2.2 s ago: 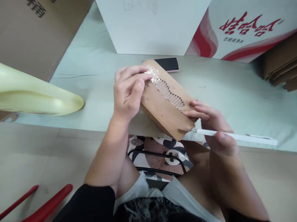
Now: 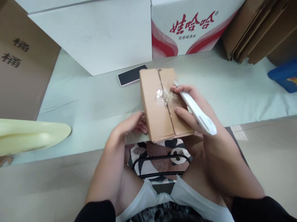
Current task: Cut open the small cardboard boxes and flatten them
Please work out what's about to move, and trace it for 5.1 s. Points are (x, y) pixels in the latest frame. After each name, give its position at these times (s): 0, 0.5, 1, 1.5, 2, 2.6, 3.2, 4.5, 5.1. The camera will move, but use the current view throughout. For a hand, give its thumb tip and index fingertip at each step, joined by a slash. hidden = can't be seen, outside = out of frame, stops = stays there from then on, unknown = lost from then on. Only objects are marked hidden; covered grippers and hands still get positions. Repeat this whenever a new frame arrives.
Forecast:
small brown cardboard box: (165, 105) (156, 111) (156, 117) (157, 118) (156, 119) (154, 119) stops
white utility knife: (196, 110) (182, 115) (208, 131) (201, 131) (195, 122) (194, 126) (193, 127) (190, 131) (191, 131)
left hand: (147, 113)/(147, 119) (142, 113)/(152, 100) (148, 125)/(158, 110) (149, 126)/(158, 111) (150, 124)/(157, 111) (158, 119)/(158, 119) (158, 118)/(157, 121) (161, 118)/(158, 121) (158, 118)/(155, 124)
right hand: (172, 112)/(172, 93) (163, 115)/(161, 100) (165, 110)/(165, 106) (164, 115)/(169, 113) (167, 115)/(172, 113) (163, 120)/(169, 120) (160, 121)/(170, 120) (151, 126)/(166, 122) (155, 124)/(167, 122)

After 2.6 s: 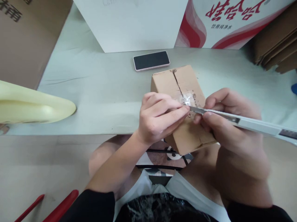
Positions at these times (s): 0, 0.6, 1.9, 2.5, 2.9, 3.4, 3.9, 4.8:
white utility knife: (246, 123) (244, 125) (247, 129) (245, 129) (251, 131) (252, 131) (257, 131) (256, 130)
left hand: (187, 110)/(189, 111) (188, 110)/(187, 112) (191, 110)/(188, 113) (188, 110)/(183, 115) (155, 94)/(150, 110) (179, 143)/(176, 148) (173, 121)/(173, 123) (170, 129)/(160, 125)
right hand: (197, 112)/(205, 113) (195, 112)/(204, 114) (187, 116)/(201, 115) (192, 115)/(201, 115) (193, 114)/(201, 114) (195, 112)/(204, 113) (195, 114)/(205, 113) (197, 112)/(206, 113)

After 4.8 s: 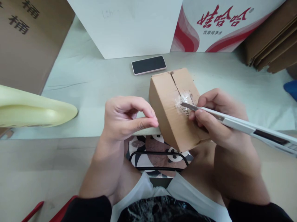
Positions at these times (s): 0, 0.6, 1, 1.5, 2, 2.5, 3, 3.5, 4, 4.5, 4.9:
left hand: (162, 126)/(154, 123) (140, 98)/(140, 111) (140, 96)/(145, 106) (138, 95)/(146, 109) (140, 87)/(145, 81) (138, 88)/(142, 90) (165, 127)/(176, 137) (167, 139)/(194, 138) (160, 123)/(172, 117) (169, 112)/(181, 105) (174, 117)/(175, 113)
right hand: (190, 111)/(198, 112) (192, 108)/(199, 111) (193, 107)/(199, 111) (193, 108)/(198, 111) (193, 108)/(199, 111) (191, 110)/(198, 111) (191, 110)/(199, 111) (193, 110)/(199, 110) (194, 111)/(200, 110) (201, 105)/(204, 111) (192, 106)/(194, 96)

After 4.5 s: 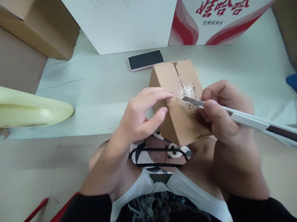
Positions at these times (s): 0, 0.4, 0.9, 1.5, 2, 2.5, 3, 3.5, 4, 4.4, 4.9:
small brown cardboard box: (181, 102) (179, 104) (178, 104) (175, 105) (175, 105) (173, 104) (169, 107) stops
white utility knife: (244, 119) (238, 117) (230, 116) (228, 121) (237, 128) (239, 134) (235, 140) (232, 139) (233, 138) (233, 138) (231, 135)
left hand: (165, 109)/(177, 101) (171, 113)/(173, 109) (170, 113)/(177, 104) (170, 113)/(176, 104) (170, 113)/(176, 104) (165, 112)/(174, 102) (162, 113)/(167, 105) (163, 112)/(168, 109) (164, 112)/(171, 112) (163, 113)/(168, 97) (166, 111)/(176, 95)
right hand: (198, 100)/(202, 107) (190, 101)/(192, 91) (187, 103)/(185, 96) (187, 108)/(184, 102) (189, 113)/(187, 111) (203, 108)/(211, 101) (195, 117)/(196, 106) (192, 117)/(194, 106) (192, 115)/(194, 104) (194, 115)/(195, 105) (191, 114)/(193, 104)

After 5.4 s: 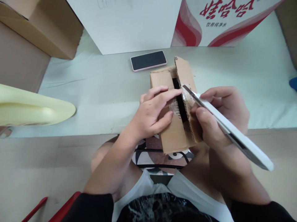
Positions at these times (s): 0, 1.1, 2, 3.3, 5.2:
small brown cardboard box: (176, 106) (177, 106) (175, 107) (175, 106) (142, 81)
white utility knife: (228, 128) (227, 128) (226, 129) (226, 129) (197, 111)
left hand: (170, 113)/(182, 93) (170, 112)/(183, 89) (167, 111)/(179, 98) (167, 111)/(178, 102) (106, 80)/(128, 81)
right hand: (193, 111)/(195, 102) (190, 112)/(194, 102) (195, 108)/(207, 96) (194, 108)/(203, 97) (178, 108)/(182, 101)

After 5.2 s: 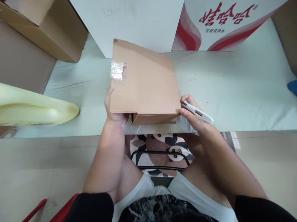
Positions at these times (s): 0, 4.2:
small brown cardboard box: (145, 83) (168, 104)
white utility knife: (197, 112) (231, 104)
left hand: (111, 83)/(131, 84) (142, 97)/(139, 89)
right hand: (179, 110)/(183, 103) (206, 88)/(212, 91)

